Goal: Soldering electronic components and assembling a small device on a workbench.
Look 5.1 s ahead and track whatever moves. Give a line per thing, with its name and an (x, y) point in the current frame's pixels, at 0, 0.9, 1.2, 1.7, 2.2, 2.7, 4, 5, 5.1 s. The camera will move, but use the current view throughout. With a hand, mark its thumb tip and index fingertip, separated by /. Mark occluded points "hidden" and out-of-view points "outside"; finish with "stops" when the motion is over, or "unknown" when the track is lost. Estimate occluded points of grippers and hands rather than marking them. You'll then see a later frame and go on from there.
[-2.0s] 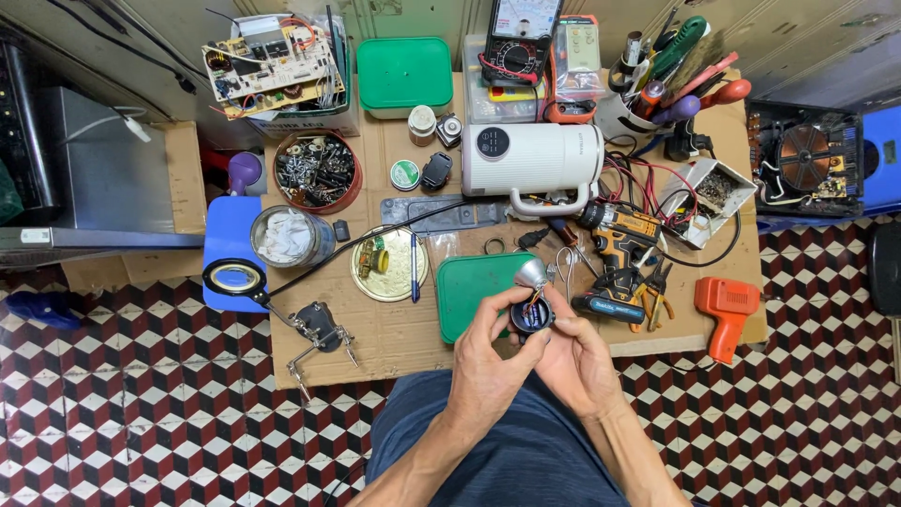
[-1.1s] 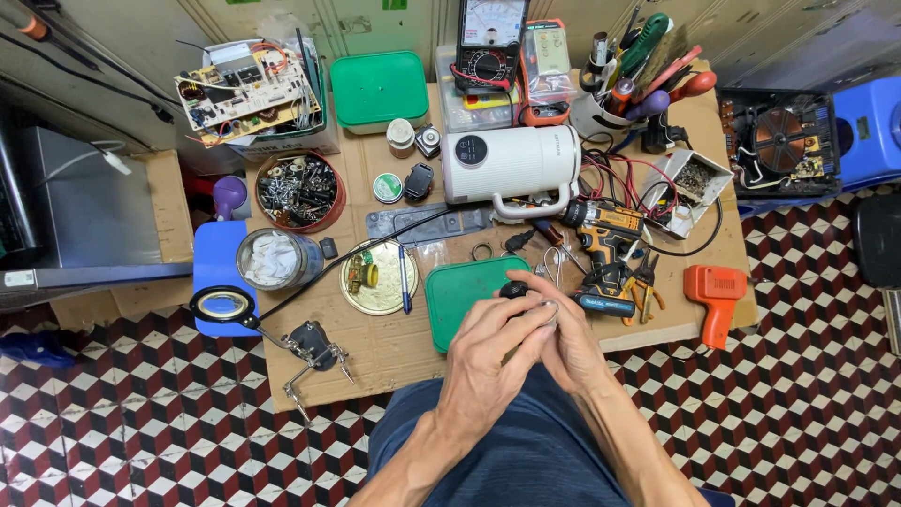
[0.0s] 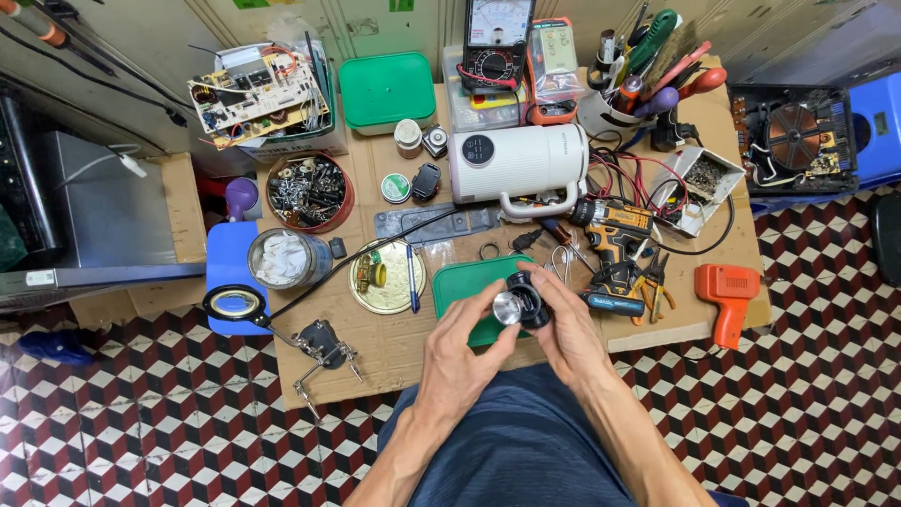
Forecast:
left hand: (513, 331)/(499, 282) (513, 329)/(506, 286) (510, 328)/(508, 285) (513, 325)/(510, 283) (523, 329)/(515, 284) stops
right hand: (540, 277)/(520, 266) (554, 280)/(526, 264) (552, 298)/(529, 266) stops

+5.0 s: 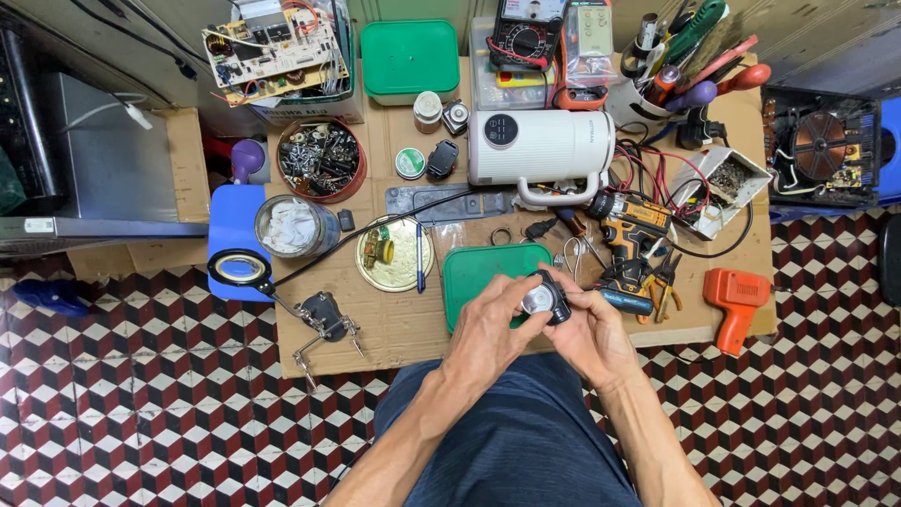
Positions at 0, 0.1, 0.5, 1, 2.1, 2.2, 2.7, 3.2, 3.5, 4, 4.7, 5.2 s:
black headlamp housing: (553, 299) (554, 298) (553, 299) (553, 299) (523, 285) (528, 283) (532, 286) (527, 291) (525, 294) (518, 306) stops
silver LED reflector cone: (536, 300) (537, 300) (536, 300) (536, 299) (489, 287) (487, 284) (487, 273) (479, 273) (472, 272) (481, 267) stops
left hand: (546, 316)/(542, 276) (546, 318)/(540, 276) (546, 317)/(540, 277) (544, 318)/(540, 278) (487, 306)/(493, 267) (482, 302)/(487, 263) (483, 291)/(488, 259) (475, 283)/(477, 251) (472, 280)/(469, 246) (475, 281)/(471, 237) (466, 274)/(465, 231) (472, 275)/(471, 235)
right hand: (572, 292)/(541, 267) (571, 291)/(542, 267) (573, 293)/(542, 267) (571, 293)/(542, 268) (519, 309)/(546, 246) (528, 304)/(553, 247) (554, 291)/(541, 257) (552, 292)/(532, 266) (551, 290)/(522, 274) (545, 291)/(507, 275) stops

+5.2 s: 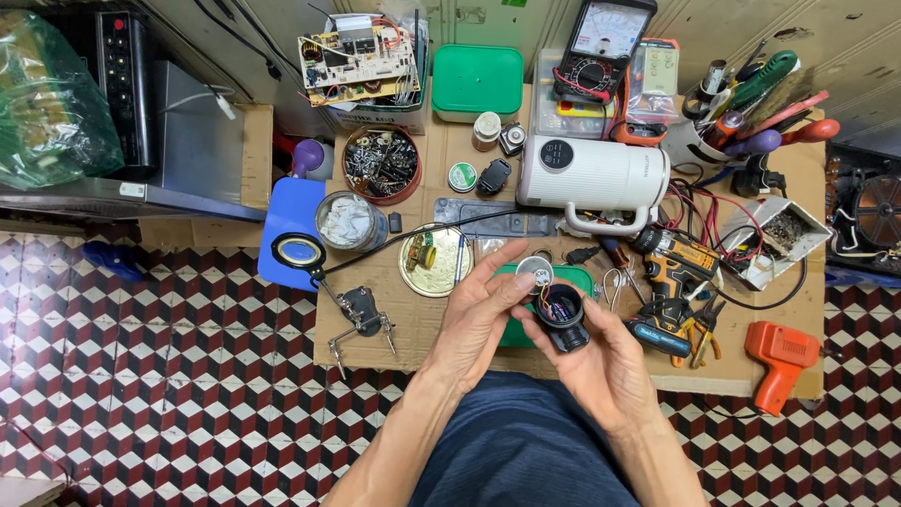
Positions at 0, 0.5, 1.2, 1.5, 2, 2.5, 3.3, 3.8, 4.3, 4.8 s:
black headlamp housing: (562, 314) (562, 313) (539, 321) (520, 316) (526, 319) (530, 310) (536, 325) (586, 316) (553, 309) (551, 306)
silver LED reflector cone: (535, 273) (533, 273) (526, 280) (519, 277) (529, 284) (548, 289) (550, 293) (601, 273) (568, 279) (564, 278)
left hand: (526, 281)/(525, 245) (525, 279)/(527, 249) (528, 293)/(520, 259) (520, 291)/(513, 257) (527, 298)/(525, 258) (550, 336)/(531, 264) (558, 325)/(536, 304) (603, 302)/(590, 292) (567, 297)/(553, 289) (564, 297)/(554, 292)
right hand: (592, 300)/(553, 283) (591, 297)/(551, 282) (553, 300)/(528, 293) (536, 303)/(530, 290) (551, 295)/(546, 282) (555, 288)/(551, 281) (560, 292)/(550, 283) (613, 273)/(600, 264) (577, 269)/(565, 270) (572, 270)/(562, 271)

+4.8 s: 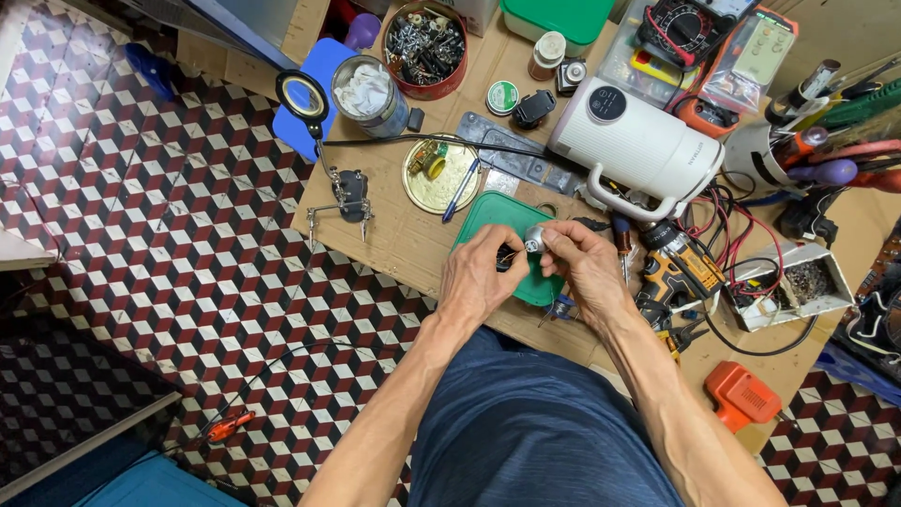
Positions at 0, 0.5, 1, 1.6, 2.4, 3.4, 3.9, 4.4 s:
black headlamp housing: (505, 258) (507, 254) (505, 256) (505, 256) (509, 257) (485, 279) stops
silver LED reflector cone: (536, 239) (535, 236) (536, 237) (535, 238) (535, 236) (505, 254) stops
left hand: (523, 254)/(515, 245) (522, 250)/(514, 241) (525, 252)/(514, 248) (526, 252)/(513, 248) (531, 254)/(515, 232) (504, 280)/(481, 256) (502, 274)/(490, 256) (504, 280)/(496, 254)
right hand: (547, 233)/(538, 231) (544, 231)/(536, 238) (542, 234)/(533, 239) (541, 235)/(534, 242) (538, 241)/(533, 229) (509, 261)/(508, 240) (522, 260)/(520, 235) (732, 382)/(723, 376)

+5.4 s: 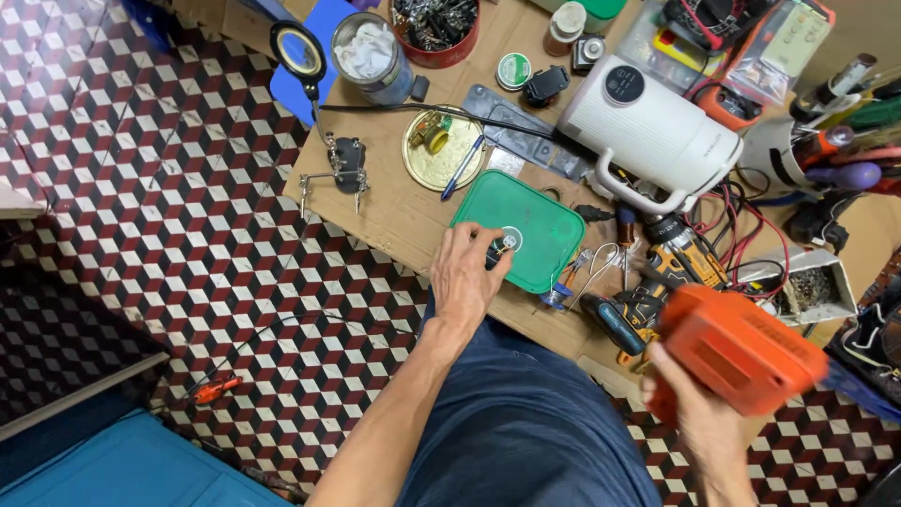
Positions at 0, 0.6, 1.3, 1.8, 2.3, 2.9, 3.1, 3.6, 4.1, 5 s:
black headlamp housing: (494, 253) (477, 254) (475, 258) (472, 257) (479, 257) hidden hidden hidden hidden (495, 253)
orange soldering gun: (732, 352) (620, 306) (602, 303) (601, 301) (603, 299) (619, 295) stops
left hand: (507, 257)/(498, 234) (501, 257)/(494, 234) (499, 260)/(491, 235) (499, 260)/(483, 237) (500, 256)/(488, 249) (513, 247)/(512, 226) (515, 242)/(509, 231) (508, 235)/(502, 232) (507, 226)/(499, 228) (516, 233)/(506, 230)
right hand: (655, 348)/(655, 357) (569, 325)/(577, 351) (555, 323)/(563, 340) (555, 321)/(565, 342) (557, 322)/(566, 335) (569, 314)/(575, 331) (568, 314)/(576, 331) (564, 311)/(573, 339) (564, 310)/(571, 329) (566, 306)/(571, 326)

